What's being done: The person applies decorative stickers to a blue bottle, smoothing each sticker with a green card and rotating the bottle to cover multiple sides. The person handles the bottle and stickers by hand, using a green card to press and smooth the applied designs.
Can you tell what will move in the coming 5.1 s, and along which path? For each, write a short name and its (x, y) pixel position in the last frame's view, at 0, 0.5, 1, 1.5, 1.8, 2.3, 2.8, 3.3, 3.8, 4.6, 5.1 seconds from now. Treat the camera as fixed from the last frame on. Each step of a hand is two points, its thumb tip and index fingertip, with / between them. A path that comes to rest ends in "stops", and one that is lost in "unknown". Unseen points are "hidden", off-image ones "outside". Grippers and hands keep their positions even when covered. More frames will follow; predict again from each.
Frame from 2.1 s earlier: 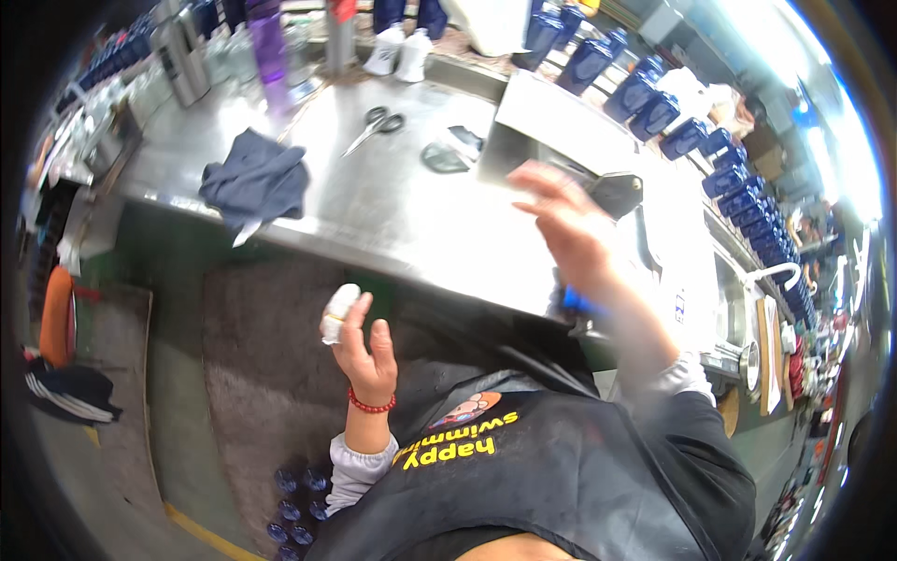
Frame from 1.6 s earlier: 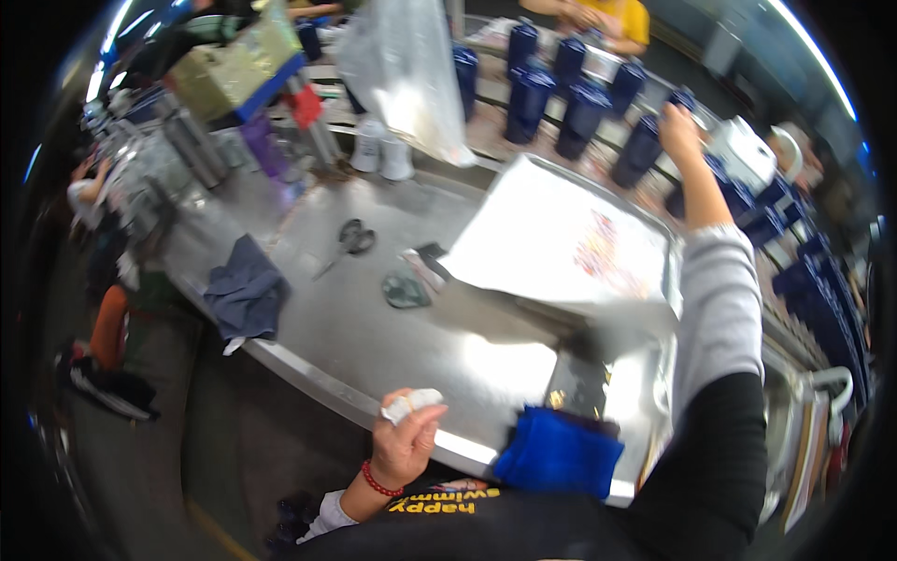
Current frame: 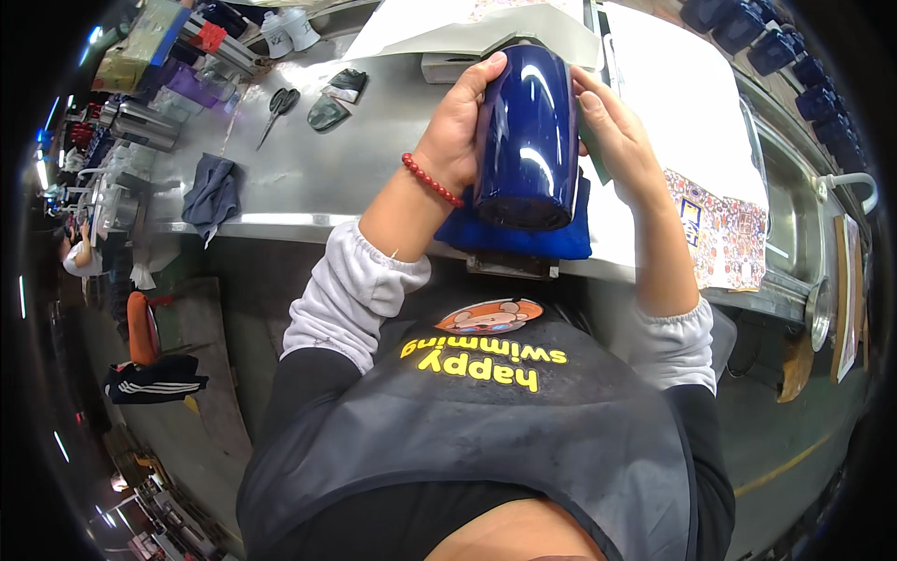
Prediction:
blue bottle: (527, 135) (523, 120) (506, 132) (523, 135) (523, 135) (523, 135) (523, 135) (523, 135) (523, 135) (524, 123) (524, 130)
floral sticker with blue and gold label: (712, 231) (712, 231) (712, 231) (712, 231) (712, 231) (701, 237) (730, 251) (718, 165) (659, 95) (701, 96) (698, 95)
left hand: (494, 55)/(537, 72) (485, 46)/(536, 66) (469, 87)/(487, 82) (644, 191)/(644, 182) (649, 176)/(640, 167) (643, 171)/(622, 174) (668, 179)/(662, 172) (669, 141)/(658, 123) (505, 235)/(489, 135) (511, 192)/(477, 111) (515, 215)/(477, 143)
right hand: (584, 93)/(570, 73) (563, 175)/(573, 100) (653, 198)/(643, 170) (699, 223)/(687, 192) (692, 217)/(675, 184) (710, 201)/(702, 172) (683, 179)/(677, 136) (681, 112)/(675, 94) (677, 86)/(682, 84) (712, 58)/(716, 55) (708, 54)/(725, 60)

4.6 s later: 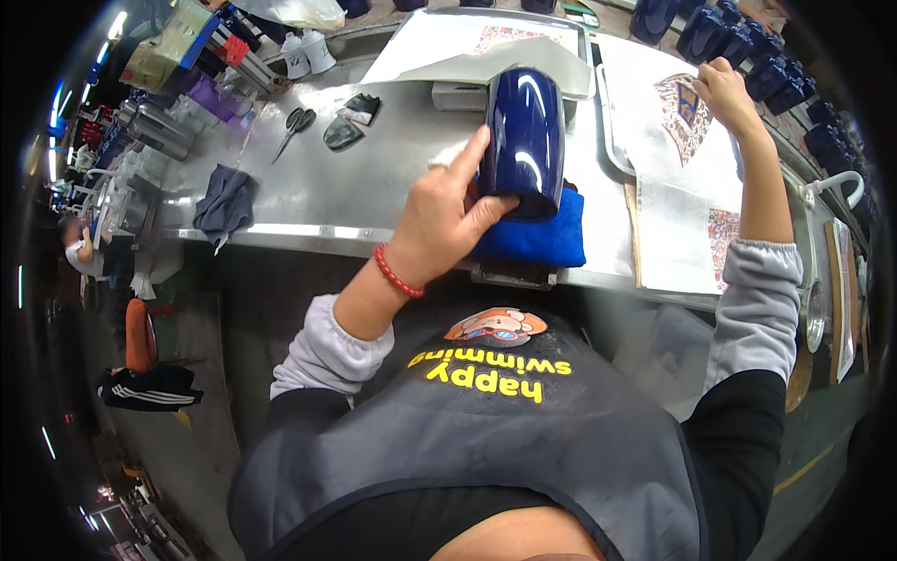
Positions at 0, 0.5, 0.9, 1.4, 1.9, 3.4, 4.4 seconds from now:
floral sticker with blue and gold label: (684, 115) (670, 119) (629, 127) (541, 149) (527, 153) stops
green smoothing card: hidden hidden hidden hidden hidden (575, 151) (584, 168)
left hand: (512, 204)/(483, 131) (516, 228)/(482, 162) (574, 176)/(543, 68) (500, 111)/(498, 118) (489, 94)/(489, 119) (505, 172)/(493, 102) (506, 206)/(489, 113)
right hand: (696, 79)/(699, 76) (684, 72)/(699, 76) (651, 75)/(675, 72) (562, 103)/(589, 104) (551, 112)/(569, 116) (555, 172)/(562, 113) (552, 231)/(566, 124)

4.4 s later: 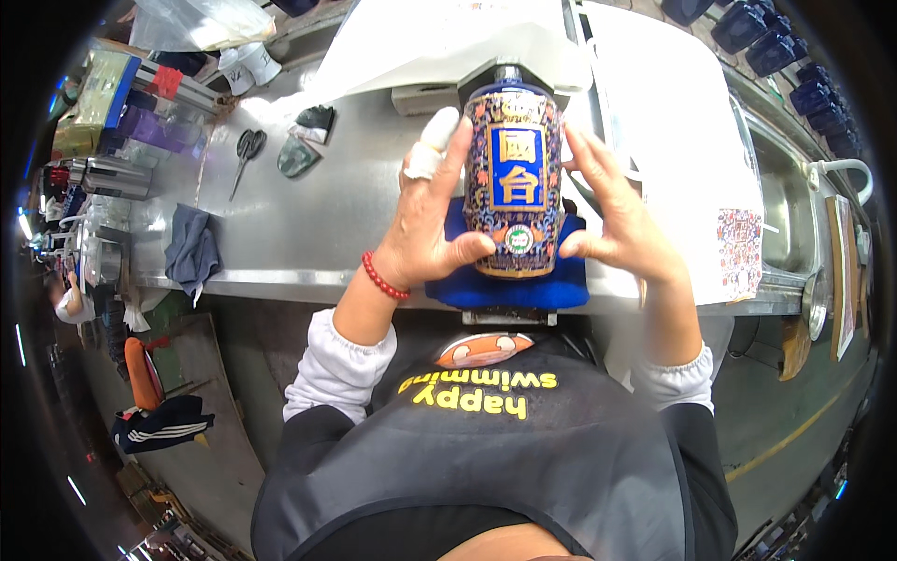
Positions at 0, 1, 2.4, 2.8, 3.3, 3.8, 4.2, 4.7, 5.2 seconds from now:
green smoothing card: (586, 191) (578, 183) (580, 194) (580, 184) (579, 184) (571, 187) (564, 190) (511, 135) (595, 161)
left hand: (496, 253)/(465, 127) (503, 231)/(470, 107) (492, 260)/(467, 114) (502, 234)/(467, 107) (491, 261)/(466, 114) (493, 272)/(477, 131) (497, 273)/(469, 126) (515, 276)/(462, 178) (520, 276)/(462, 169)
right hand: (551, 270)/(562, 131) (544, 242)/(556, 109) (551, 268)/(558, 119) (550, 264)/(555, 111) (556, 270)/(559, 111) (553, 268)/(563, 116) (573, 199)/(564, 158) (521, 148)/(506, 137) (587, 160)/(590, 146)

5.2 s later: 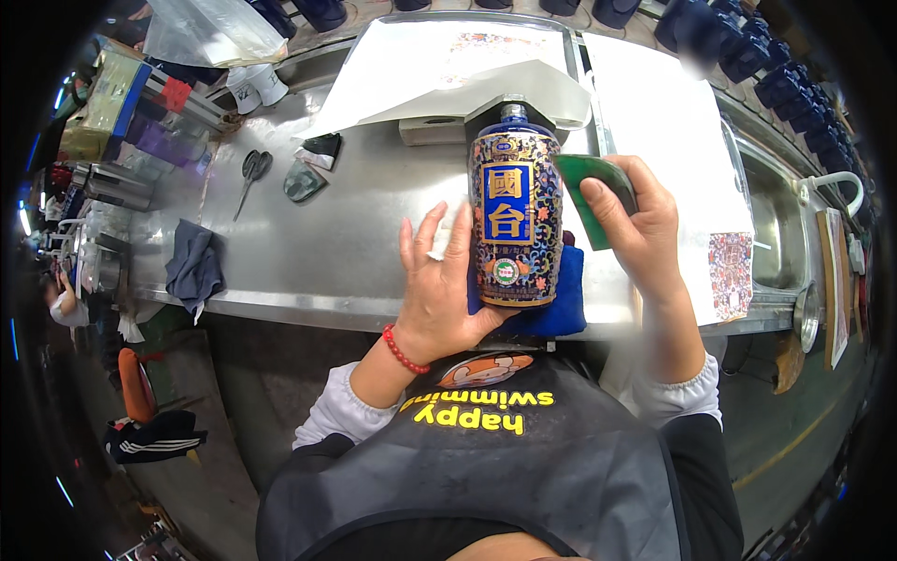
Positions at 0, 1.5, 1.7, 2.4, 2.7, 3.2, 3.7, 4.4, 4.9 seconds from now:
floral sticker with blue and gold label: (510, 215) (508, 213) (501, 182) (523, 205) (521, 203) (513, 219) (512, 240) (520, 292) (496, 156)
green smoothing card: (594, 196) (577, 237) stops
left hand: (522, 305)/(469, 203) (549, 336)/(512, 217) (565, 340)/(547, 228) (577, 254)/(521, 133) (569, 233)/(511, 126) (554, 213)/(523, 124) (548, 223)/(527, 132) (575, 260)/(531, 134) (575, 308)/(542, 168)
right hand: (587, 196)/(589, 182) (583, 215)/(573, 210) (583, 217)/(574, 209) (582, 217)/(574, 218) stops

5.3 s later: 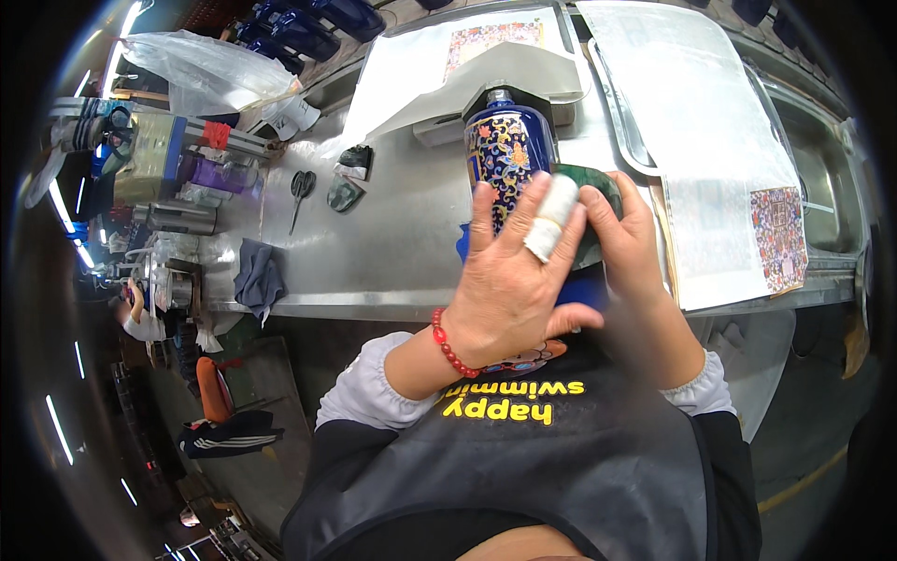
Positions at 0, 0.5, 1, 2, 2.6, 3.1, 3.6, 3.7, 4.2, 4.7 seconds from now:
blue bottle: (510, 180) (512, 189) (515, 193) stops
floral sticker with blue and gold label: (498, 175) (498, 186) (497, 190) (510, 198) (499, 179) (502, 199) (503, 199) (500, 199) (514, 196) (514, 199)
left hand: (594, 324)/(560, 203) (569, 343)/(543, 239) (541, 330)/(521, 254) (542, 302)/(488, 183) (559, 329)/(524, 219) (533, 348)/(498, 238) (511, 348)/(497, 247) (513, 336)/(480, 227) (552, 299)/(512, 175) (557, 256)/(503, 137)
right hand: (584, 186)/(578, 188) (585, 188)/(578, 188) (576, 211)/(539, 181) (596, 215)/(558, 168) (591, 245)/(563, 194) (587, 246)/(559, 194) (586, 246)/(559, 193) (586, 247)/(559, 194) (580, 253)/(558, 200) (576, 255)/(559, 202)

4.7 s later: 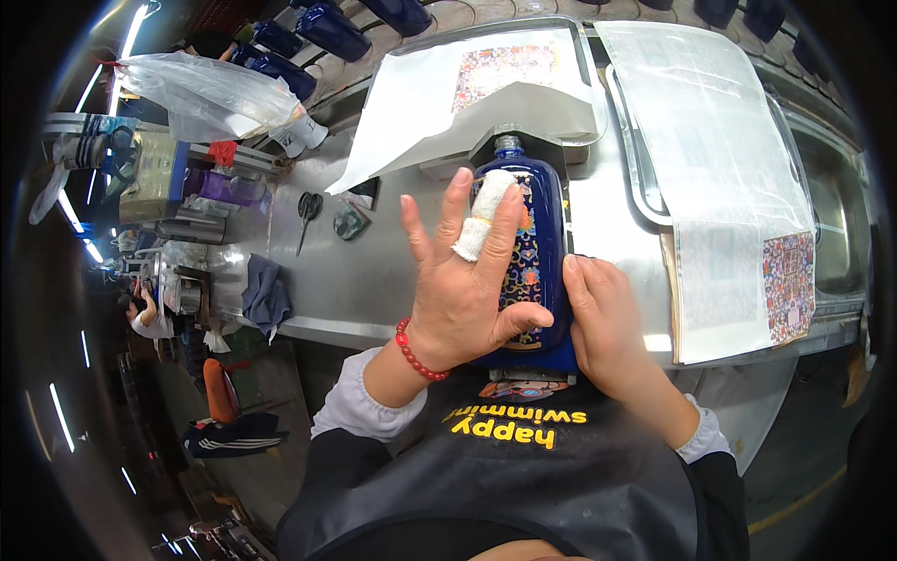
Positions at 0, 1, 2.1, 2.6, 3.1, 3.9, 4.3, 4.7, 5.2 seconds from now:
green smoothing card: hidden (598, 187) (581, 174) (580, 174) (584, 173) (616, 191) (611, 208) (579, 204) (530, 273)
left hand: (557, 324)/(510, 192) (519, 172)/(499, 164) (519, 177)/(503, 163) (519, 178)/(503, 163) (519, 178)/(504, 162) (482, 187)/(471, 152) (540, 352)/(482, 249) (543, 337)/(489, 238) (545, 337)/(474, 238)
right hand: (580, 307)/(565, 258) (615, 216)/(589, 167) (546, 179)/(558, 176) (543, 179)/(558, 177) (555, 173)/(556, 170) (613, 167)/(611, 150) (605, 194)/(610, 160) (588, 191)/(588, 158) (531, 286)/(497, 262)

